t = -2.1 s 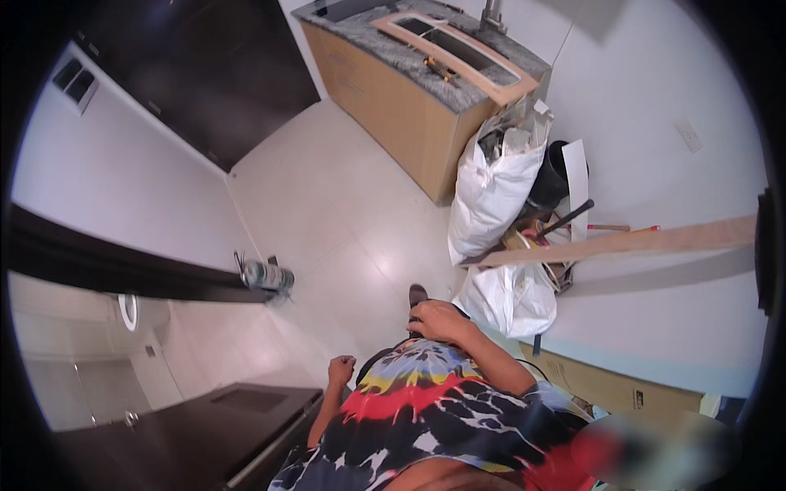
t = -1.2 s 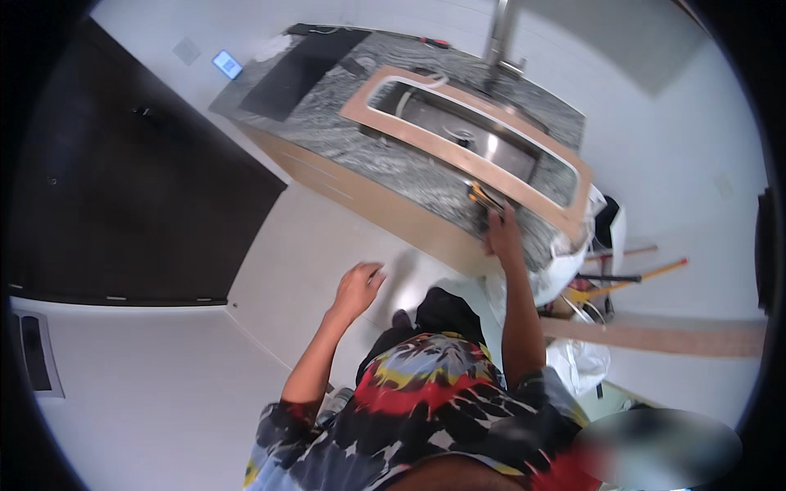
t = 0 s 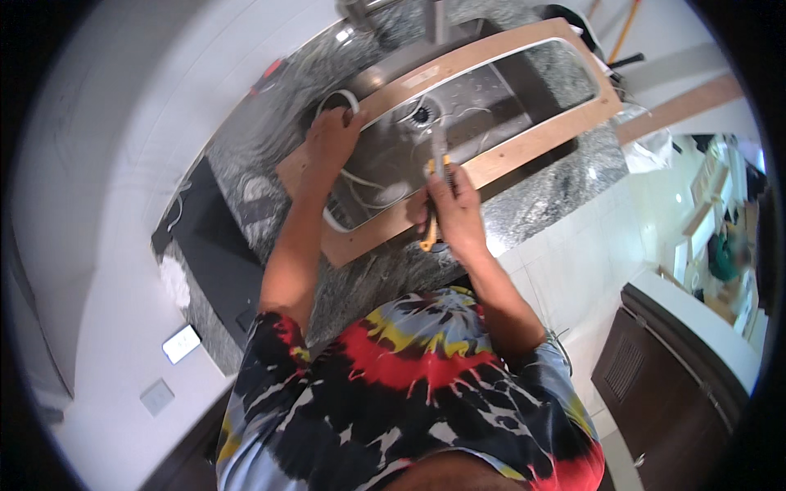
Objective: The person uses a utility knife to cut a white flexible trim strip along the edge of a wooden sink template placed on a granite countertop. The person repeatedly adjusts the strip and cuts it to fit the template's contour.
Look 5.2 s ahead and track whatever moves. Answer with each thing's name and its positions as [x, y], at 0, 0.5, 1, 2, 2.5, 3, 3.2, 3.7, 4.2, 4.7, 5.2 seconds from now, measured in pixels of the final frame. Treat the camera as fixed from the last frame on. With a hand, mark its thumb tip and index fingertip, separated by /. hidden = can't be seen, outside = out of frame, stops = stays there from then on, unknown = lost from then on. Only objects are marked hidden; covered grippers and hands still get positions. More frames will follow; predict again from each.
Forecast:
yellow and black utility knife: [436, 184] [406, 165] [384, 158] [374, 172] [371, 173] [371, 171] [369, 169] [372, 171] [365, 176] [364, 170] [385, 165]
wooden sink template frame: [491, 163] [490, 167] [493, 170] [483, 180] [482, 181] [482, 182] [481, 183] [485, 179] [483, 183] [486, 180] [504, 172]
white flexible trim strip: [349, 101] [362, 83] [364, 95] [364, 92] [362, 91] [362, 89] [360, 88] [354, 90] [356, 94] [357, 95] [363, 118]
left hand: [361, 118]/[347, 121] [375, 93]/[366, 89] [380, 104]/[362, 107] [371, 101]/[362, 109] [368, 100]/[359, 109] [367, 97]/[358, 110] [365, 94]/[356, 108] [357, 94]/[350, 107] [359, 93]/[351, 105] [356, 94]/[351, 103] [339, 130]/[316, 141]
right hand: [431, 177]/[428, 177] [406, 150]/[401, 156] [384, 146]/[382, 154] [369, 155]/[375, 165] [365, 155]/[373, 167] [364, 149]/[369, 166] [362, 148]/[368, 164] [366, 152]/[372, 167] [360, 156]/[364, 172] [355, 147]/[361, 161] [380, 143]/[382, 155]

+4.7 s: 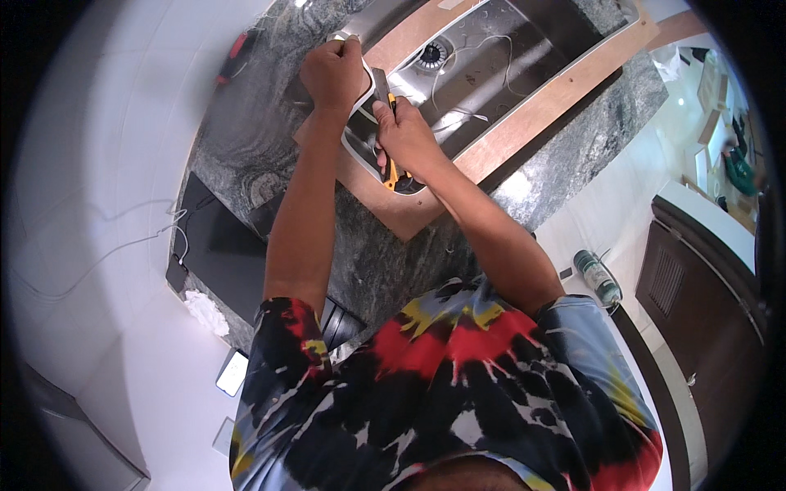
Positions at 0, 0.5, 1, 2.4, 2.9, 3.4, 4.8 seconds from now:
yellow and black utility knife: [388, 128] [412, 115] [416, 125] [396, 139] [399, 131] [400, 144] [411, 85]
wooden sink template frame: [534, 114] [550, 103] [537, 105] [533, 120] stops
white flexible trim strip: [354, 42] [370, 67] [356, 53] [353, 42] [344, 42] [343, 44] [364, 71]
left hand: [353, 40]/[346, 53] [345, 87]/[317, 108] [377, 65]/[360, 71] [362, 57]/[353, 68] [354, 55]/[348, 65] [352, 55]/[348, 67] [363, 80]/[342, 85]
right hand: [371, 103]/[380, 118] [401, 91]/[404, 105] [407, 106]/[405, 119] [383, 118]/[393, 134] [385, 110]/[395, 125] [383, 126]/[396, 134] [382, 83]/[404, 86]

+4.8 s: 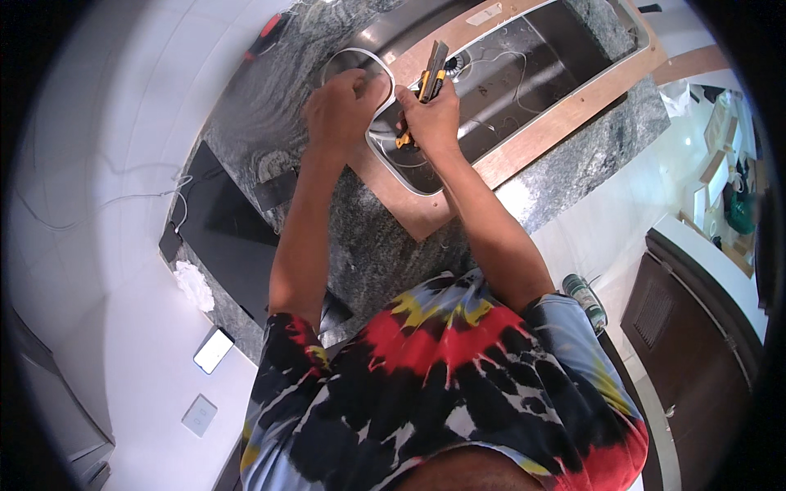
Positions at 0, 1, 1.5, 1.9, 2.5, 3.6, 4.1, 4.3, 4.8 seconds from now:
yellow and black utility knife: [426, 90] [412, 152] [410, 151] [406, 148] [415, 155] [397, 155] [397, 148] [388, 144] [408, 133]
white flexible trim strip: [384, 70] [378, 55] [368, 58] [357, 63] [350, 66] [354, 64] [364, 77] [358, 71] [351, 64]
left hand: [382, 78]/[362, 81] [387, 73]/[378, 73] [375, 72]/[369, 77] [368, 72]/[362, 83] [360, 74]/[354, 81] [359, 68]/[349, 82] [373, 102]/[349, 103] [373, 83]/[353, 83] [363, 77]/[352, 77]
right hand: [399, 84]/[419, 90] [400, 134]/[413, 139] [396, 134]/[410, 140] [390, 130]/[403, 136] [399, 137]/[408, 145] [380, 129]/[387, 143] [376, 122]/[381, 131] [370, 121]/[372, 129] [390, 109]/[393, 122]

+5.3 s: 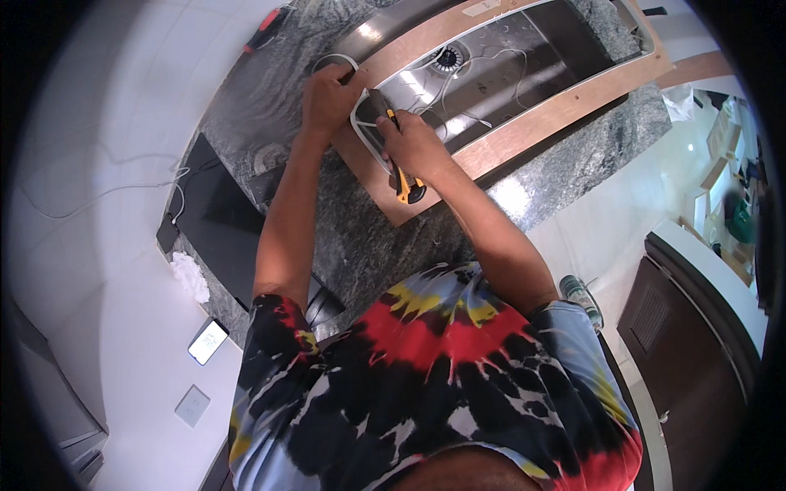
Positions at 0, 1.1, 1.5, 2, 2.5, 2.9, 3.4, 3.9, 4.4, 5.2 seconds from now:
yellow and black utility knife: [395, 144] [385, 142] [402, 129] [512, 93] [568, 121] [539, 170] [498, 173] [433, 104] [397, 85] [361, 84]
wooden sink template frame: [528, 130] [533, 140] [538, 126] [544, 115] [527, 150] [497, 158] [474, 155] [447, 170] [436, 186] [481, 200]
white flexible trim strip: [351, 64] [343, 56] [345, 54] [329, 84] [362, 122] [333, 56] [377, 12] outside [389, 3] [366, 36]
left hand: [365, 72]/[354, 80] [351, 65]/[345, 82] [354, 64]/[347, 74] [349, 93]/[331, 96] [407, 207]/[366, 194] [316, 120]/[301, 100] [350, 51]/[337, 34] [384, 16]/[376, 3] [383, 14]/[375, 8] [379, 5]/[368, 10]
right hand: [379, 120]/[389, 130] [363, 114]/[380, 121] [381, 109]/[389, 122] [491, 88]/[504, 84] [580, 154]/[566, 107] [530, 196]/[544, 164] [483, 191]/[509, 170] [423, 79]/[421, 82] [383, 60]/[382, 72] [361, 55]/[360, 71]

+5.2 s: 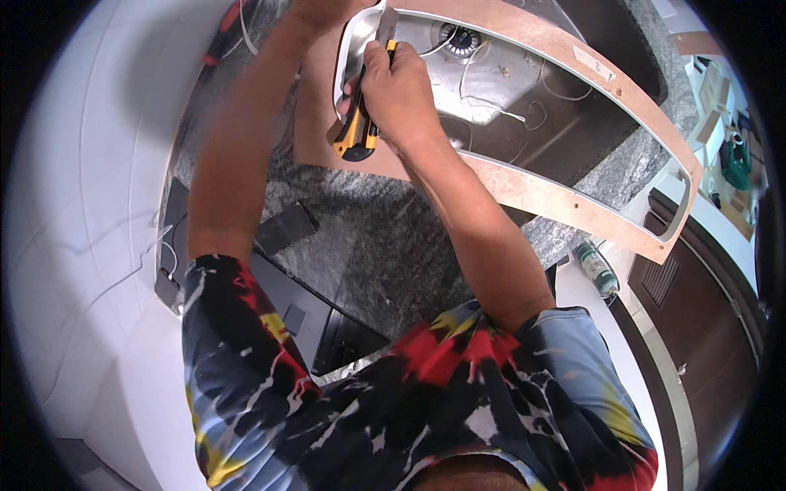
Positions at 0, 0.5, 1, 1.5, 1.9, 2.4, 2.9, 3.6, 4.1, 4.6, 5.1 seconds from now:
yellow and black utility knife: [370, 86] [353, 108] [334, 103] [346, 109] [362, 102] [404, 87] [385, 96] [383, 99] [378, 98] [372, 93] [428, 80]
wooden sink template frame: [497, 184] [502, 191] [507, 179] [507, 179] [507, 179] [507, 179] [501, 182] [504, 185] [505, 187] [513, 187] [534, 191]
white flexible trim strip: [359, 18] [346, 12] outside outside outside outside outside [367, 24] [370, 25] [369, 26] [364, 22]
left hand: outside outside [266, 67]/[264, 59] [201, 116]/[195, 121] [255, 78]/[245, 62] outside [398, 4]/outside outside outside outside outside
right hand: [364, 47]/[364, 68] [355, 57]/[354, 69] [338, 49]/[341, 59] [350, 51]/[342, 68] [367, 52]/[366, 66] [405, 48]/[395, 61] [382, 55]/[378, 73] [377, 54]/[380, 76] [374, 52]/[378, 75] [364, 44]/[371, 68] [406, 39]/[406, 60]

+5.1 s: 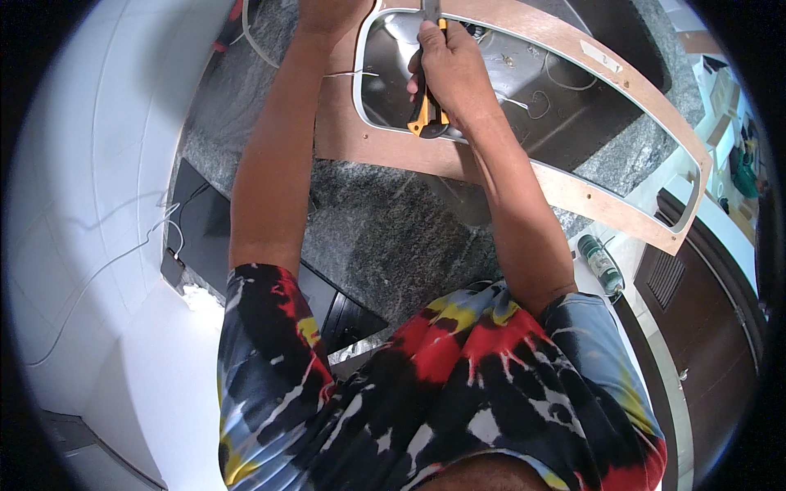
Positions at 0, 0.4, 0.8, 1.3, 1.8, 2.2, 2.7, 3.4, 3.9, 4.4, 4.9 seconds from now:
yellow and black utility knife: [431, 68] [413, 86] [423, 78] [403, 88] [404, 86] [403, 85] [400, 74] [427, 75] [415, 90] [424, 90] [408, 85]
wooden sink template frame: [540, 184] [542, 185] [476, 165] [535, 184] [536, 185] [554, 187] [483, 165] [495, 164] [494, 180] [505, 185] [509, 186]
white flexible trim strip: [372, 12] [372, 1] outside [368, 29] [368, 24] [367, 27] [362, 25] outside outside [333, 0] [340, 26]
left hand: outside outside outside outside outside outside outside [343, 8]/[318, 10] [341, 10]/[334, 11] [335, 8]/[332, 13] [322, 13]/[319, 16]
right hand: [410, 28]/[411, 48] [387, 41]/[396, 63] [397, 40]/[405, 59] [382, 49]/[393, 68] [379, 48]/[392, 67] [378, 49]/[392, 69] [368, 39]/[380, 58] [384, 39]/[398, 59] [376, 59]/[387, 73] [381, 58]/[398, 71] [370, 55]/[390, 68]

